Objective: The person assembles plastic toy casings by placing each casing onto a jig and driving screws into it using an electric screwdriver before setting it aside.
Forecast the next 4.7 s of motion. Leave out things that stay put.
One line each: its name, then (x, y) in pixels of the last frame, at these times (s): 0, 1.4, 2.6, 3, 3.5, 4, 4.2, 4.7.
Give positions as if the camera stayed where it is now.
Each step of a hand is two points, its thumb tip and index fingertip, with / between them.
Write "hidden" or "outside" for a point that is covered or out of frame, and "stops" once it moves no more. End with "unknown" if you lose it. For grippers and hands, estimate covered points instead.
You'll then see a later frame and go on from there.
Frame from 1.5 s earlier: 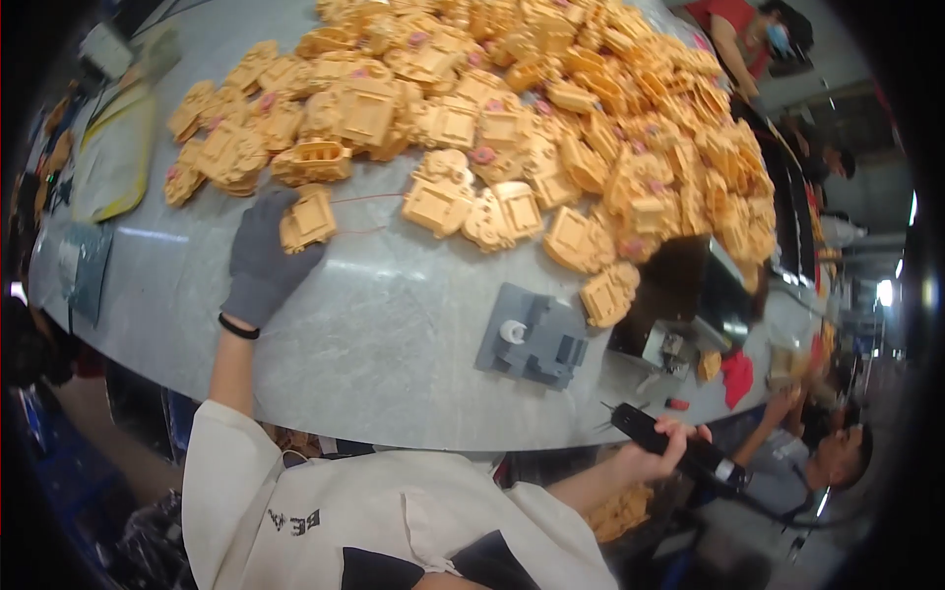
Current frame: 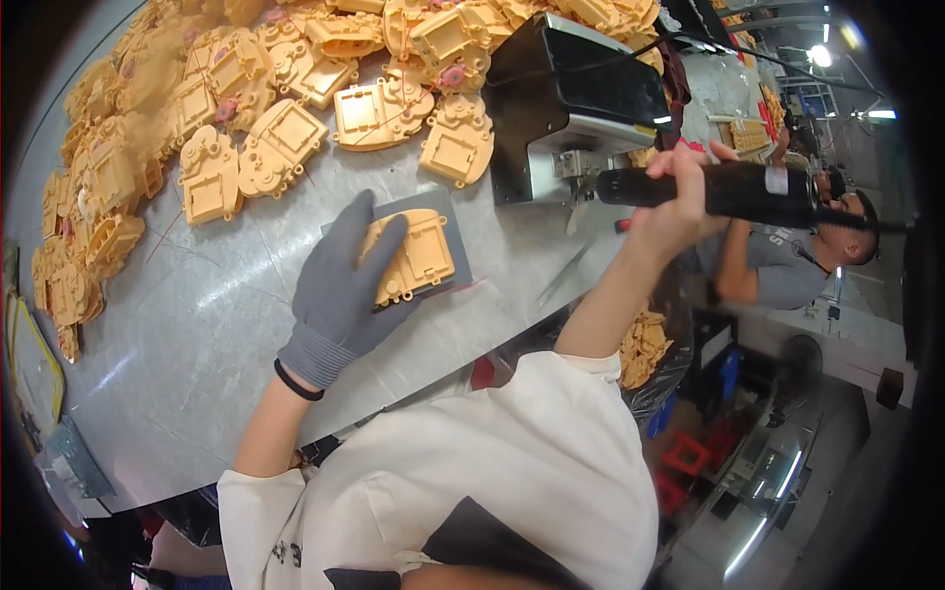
black electric screwdriver: (709, 190) (578, 323) (707, 174) (613, 324) (468, 362) (461, 373) (626, 319) (690, 198)
left hand: (413, 291)/(401, 222) (402, 299)/(379, 230) (397, 301)/(378, 231) (401, 301)/(381, 229) (405, 305)/(382, 228) (404, 304)/(383, 231) (401, 304)/(382, 232) (401, 300)/(363, 219)
right hand: (685, 152)/(715, 143) (522, 308)/(602, 248) (688, 142)/(720, 135) (585, 312)/(653, 258) (411, 344)/(454, 299) (396, 356)/(433, 325) (616, 324)/(670, 278) (658, 168)/(688, 162)

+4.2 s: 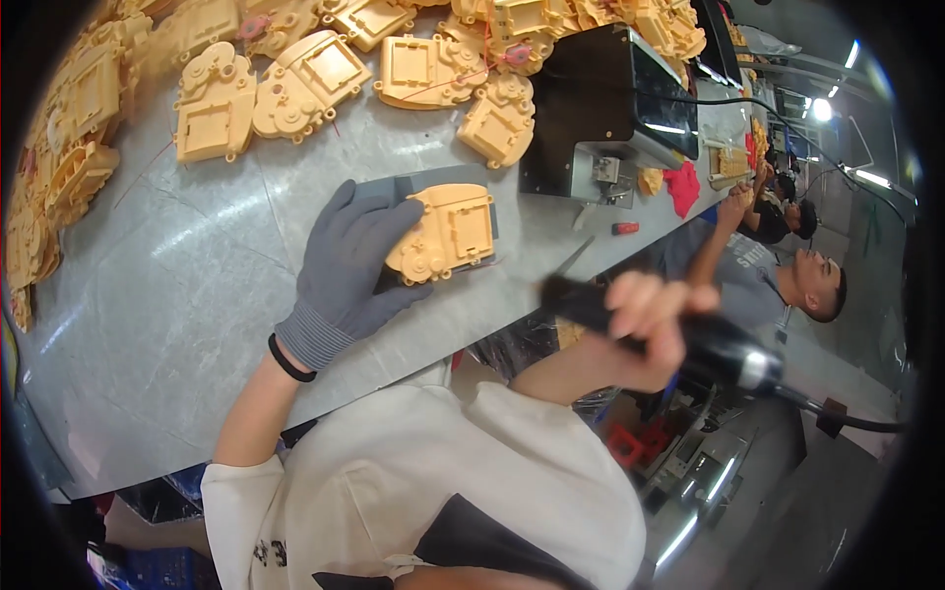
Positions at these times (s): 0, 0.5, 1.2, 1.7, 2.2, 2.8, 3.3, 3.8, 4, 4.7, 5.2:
black electric screwdriver: (664, 332) (712, 234) (620, 217) (615, 254) (679, 288) (668, 295) (660, 332) (655, 332) (653, 328) (712, 236) (714, 221)
orange plastic toy casing: (442, 232) (436, 229) (435, 234) (444, 230) (214, 487) hidden hidden hidden hidden hidden hidden
orange toy casing with red wires: (31, 243) (31, 243) (31, 243) (31, 243) (31, 243) (44, 177) hidden (433, 244) (442, 231) (415, 229) (429, 236)
left hand: (418, 284)/(420, 205) (420, 280)/(402, 187) (423, 284)/(405, 203) (443, 267)/(410, 182) (205, 486)/(188, 462) unknown
right hand: (657, 336)/(704, 304) (692, 203)/(716, 204) (519, 165)/(613, 135) (530, 198)/(610, 180) (718, 298)/(729, 280) (695, 289)/(712, 254) (666, 319)/(685, 299) (671, 325)/(690, 306) (669, 319)/(687, 301) (694, 213)/(723, 206) (696, 183)/(724, 181)

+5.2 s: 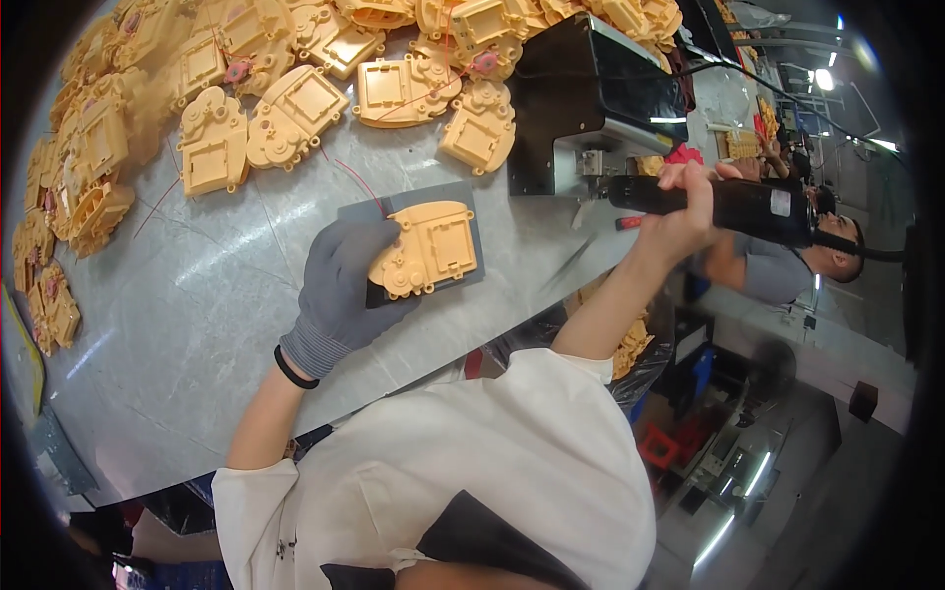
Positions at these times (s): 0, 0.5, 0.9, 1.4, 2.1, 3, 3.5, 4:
black electric screwdriver: (709, 202) (722, 205) (691, 220) (699, 189) (709, 214) (712, 230) (635, 313) (593, 330)
left hand: (403, 293)/(396, 229) (412, 294)/(400, 226) (413, 291)/(401, 221) (414, 292)/(402, 224) (407, 295)/(401, 226) (412, 301)/(394, 226) (422, 324)/(413, 283) (407, 323)/(408, 306)
right hand: (684, 165)/(714, 159) (712, 171)/(740, 168) (670, 187)/(698, 177) (680, 165)/(704, 162) (692, 176)/(717, 176) (696, 193)/(724, 192) (645, 307)/(682, 252) (611, 335)/(642, 272)

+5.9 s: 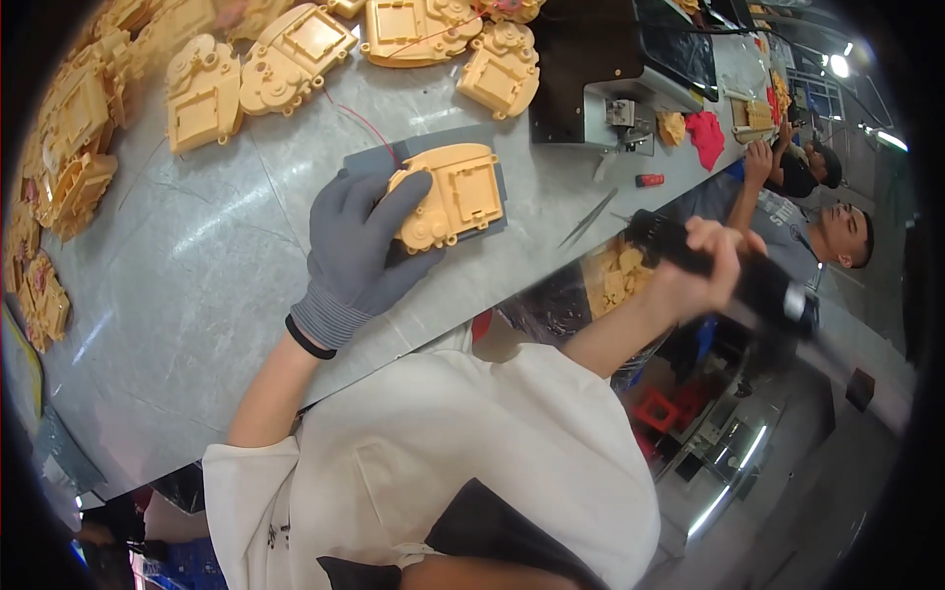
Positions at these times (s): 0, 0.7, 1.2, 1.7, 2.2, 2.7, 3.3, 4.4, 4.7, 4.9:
black electric screwdriver: (721, 268) (699, 233) (690, 218) (613, 325) (612, 307) (612, 307) (622, 173) (565, 130) (560, 139) (554, 151)
left hand: (425, 252)/(421, 183) (428, 249)/(414, 176) (430, 250)/(417, 177) (441, 301)/(415, 258) (428, 280)/(417, 256) (434, 283)/(427, 253) (428, 249)/(396, 178) stops
right hand: (720, 246)/(746, 232) (678, 191)/(711, 187) (674, 186)/(700, 183) (610, 361)/(683, 292) (626, 341)/(689, 267) (591, 341)/(666, 265) (523, 124)/(615, 52) (461, 124)/outside (455, 138)/(542, 26) (457, 141)/(551, 21)

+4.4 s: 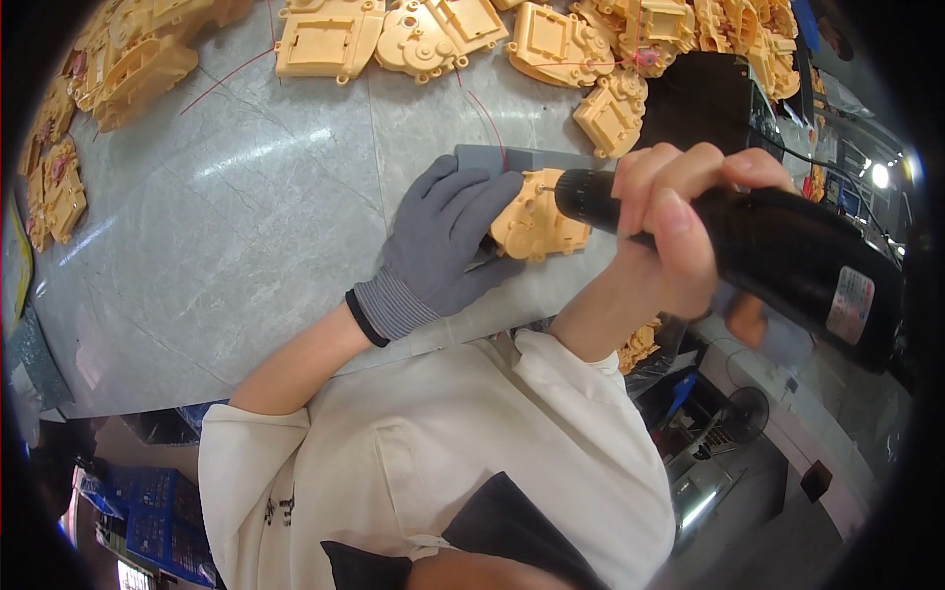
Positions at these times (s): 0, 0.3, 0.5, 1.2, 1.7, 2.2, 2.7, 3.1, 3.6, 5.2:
black electric screwdriver: (731, 243) (725, 248) (722, 256) (769, 341) (780, 290) (756, 337) (727, 346) (715, 366) (761, 390) (734, 459)
orange toy casing with red wires: (542, 215) (539, 215) (539, 217) (538, 221) (532, 222) (534, 221) (538, 222) (534, 223) (519, 216) hidden
left hand: (508, 263)/(517, 178) (505, 265)/(515, 183) (506, 265)/(516, 184) (502, 265)/(536, 202) (494, 270)/(524, 196) (495, 261)/(532, 187) (503, 264)/(532, 187) (497, 271)/(525, 194) (511, 219)/(488, 137) unknown
right hand: (661, 200)/(754, 136) (647, 205)/(743, 156) (656, 213)/(751, 158) (774, 319)/(817, 307) (781, 248)/(801, 253) (756, 313)/(788, 301) (682, 328)/(740, 291) (633, 320)/(703, 312) (701, 388)/(787, 333) (676, 469)/(743, 474)

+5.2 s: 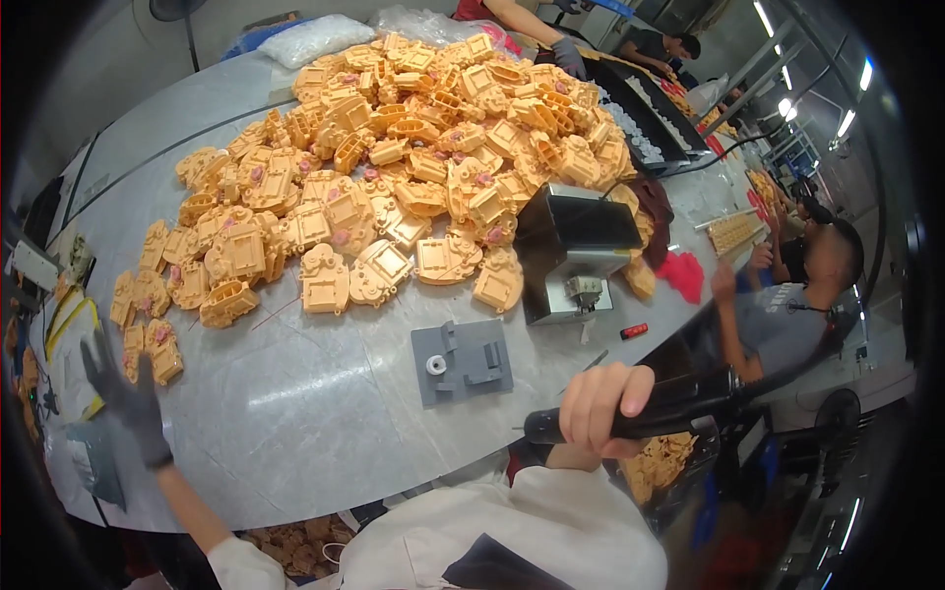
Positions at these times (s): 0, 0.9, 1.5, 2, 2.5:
black electric screwdriver: (635, 412) (619, 373) (603, 369) (610, 379) (597, 374)
orange plastic toy casing: (162, 351) (169, 357) (320, 403) (329, 406) (329, 406)
left hand: (138, 353)/(96, 334) (181, 358)/(155, 339) (304, 395)/(303, 361) (283, 387)/(309, 359) (276, 377)/(298, 351)
right hand: (606, 454)/(628, 407) (591, 406)/(606, 346) (579, 376)/(597, 330) (590, 366)/(616, 346) (574, 360)/(602, 342)

